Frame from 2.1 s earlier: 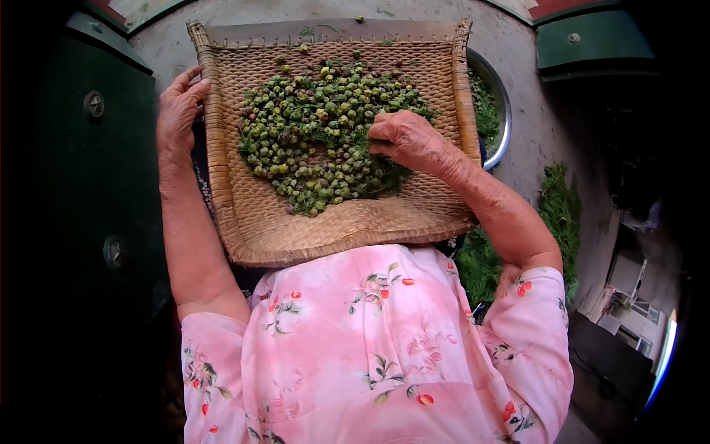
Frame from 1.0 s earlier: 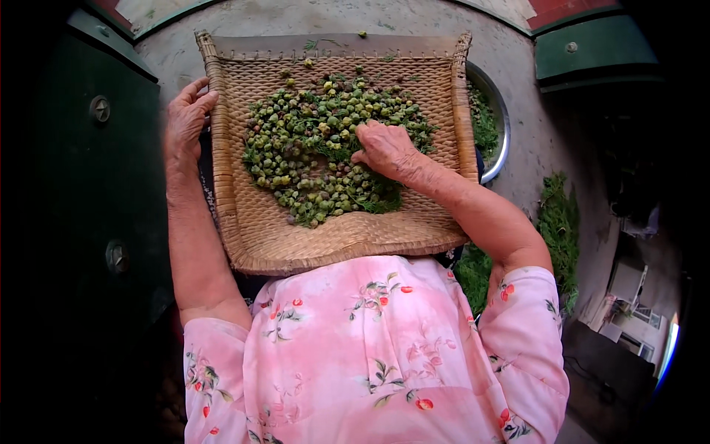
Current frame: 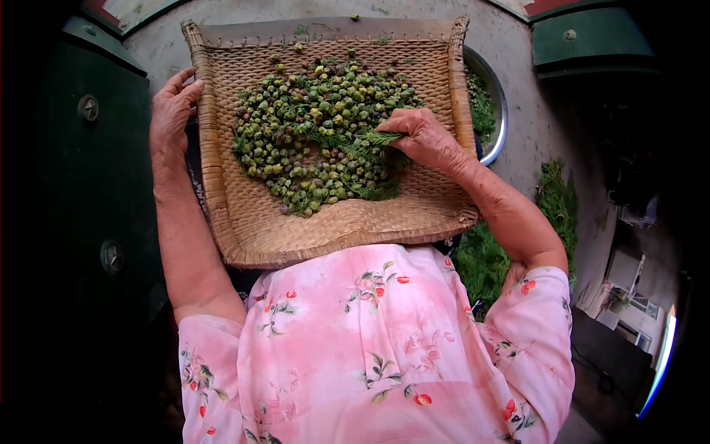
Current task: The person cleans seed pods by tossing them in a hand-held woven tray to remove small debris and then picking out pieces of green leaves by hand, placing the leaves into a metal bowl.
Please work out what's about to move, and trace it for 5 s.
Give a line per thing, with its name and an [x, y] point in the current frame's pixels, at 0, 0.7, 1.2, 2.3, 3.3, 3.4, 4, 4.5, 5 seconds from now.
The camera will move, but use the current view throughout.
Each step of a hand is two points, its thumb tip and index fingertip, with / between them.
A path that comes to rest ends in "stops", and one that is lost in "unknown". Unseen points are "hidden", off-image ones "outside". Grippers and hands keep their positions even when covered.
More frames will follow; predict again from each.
bunch of green leaf sprigs: [371, 143] [347, 138] [332, 135] [332, 115] [314, 127] [331, 112] [338, 112] [344, 113] hidden
right hand: [389, 143]/[380, 134] [375, 192]/[368, 185] [342, 149]/[353, 137] [320, 122]/[324, 114] [310, 135]/[317, 123] [324, 121]/[327, 112] [446, 106]/[449, 69] [355, 123]/[347, 92] [383, 170]/[388, 155]

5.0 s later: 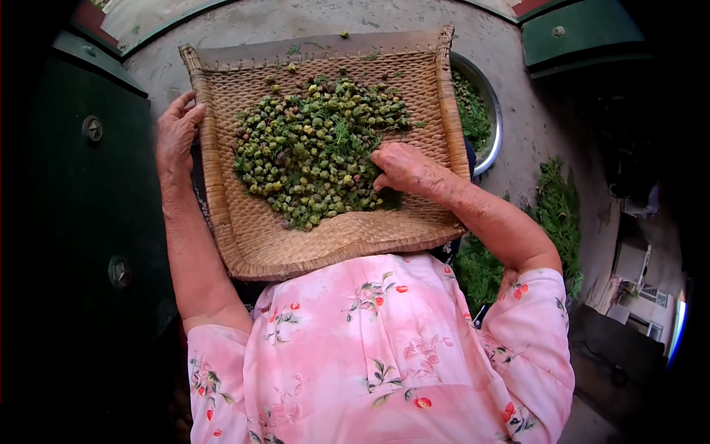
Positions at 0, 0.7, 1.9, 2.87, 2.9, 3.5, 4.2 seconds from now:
woven winnowing tray: [327, 155] [329, 153] [329, 153] [326, 150] [326, 150] [323, 140] [323, 140]
bunch of green leaf sprigs: hidden hidden [391, 145] [432, 123] [437, 121] hidden hidden
left hand: [202, 103]/[195, 92] [204, 102]/[198, 90] [201, 103]/[195, 92] [208, 109]/[198, 93] [209, 109]/[198, 92] [276, 109]/[283, 83] [285, 187]/[299, 159]
right hand: [381, 182]/[384, 167] [348, 157]/[327, 143] [383, 126]/[376, 121] [427, 93]/[421, 87] [436, 90]/[430, 84] [479, 96]/[477, 86] [427, 110]/[421, 97]

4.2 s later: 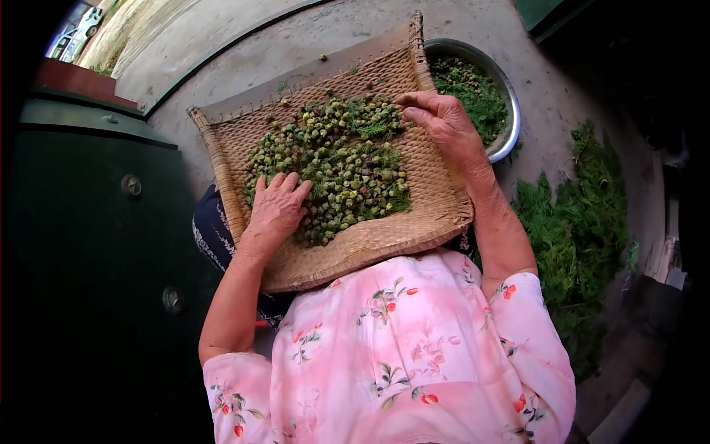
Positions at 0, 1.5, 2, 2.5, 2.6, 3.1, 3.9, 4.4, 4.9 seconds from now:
small bunch of green leaf bits: [366, 124] [357, 114] hidden hidden hidden hidden [382, 105] [380, 136] [395, 143]
left hand: [303, 210]/[310, 183] [351, 120]/[345, 110] [276, 89]/[272, 84] [309, 94]/[314, 86] [321, 92]/[325, 80] [336, 98]/[341, 91] [370, 105]/[368, 101] [363, 132]/[361, 136] [389, 168]/[377, 146]
right hand: [407, 111]/[400, 100] [392, 76]/[385, 70] [395, 78]/[389, 72] [395, 82]/[388, 73] [394, 83]/[388, 74] [393, 79]/[389, 72] [400, 69]/[393, 65] stops

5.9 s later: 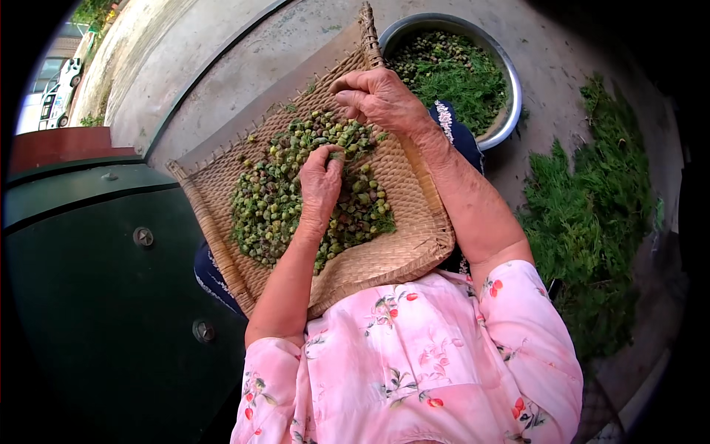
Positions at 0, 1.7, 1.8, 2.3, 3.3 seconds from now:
left hand: [340, 157]/[338, 149] [433, 60]/[420, 42] [432, 83]/[433, 70] [390, 113]/[405, 93] [402, 112]/[413, 107]
right hand: [337, 95]/[331, 90] [518, 84]/[515, 76] [491, 108]/[485, 105] [480, 123]/[485, 128] [459, 124]/[459, 138]

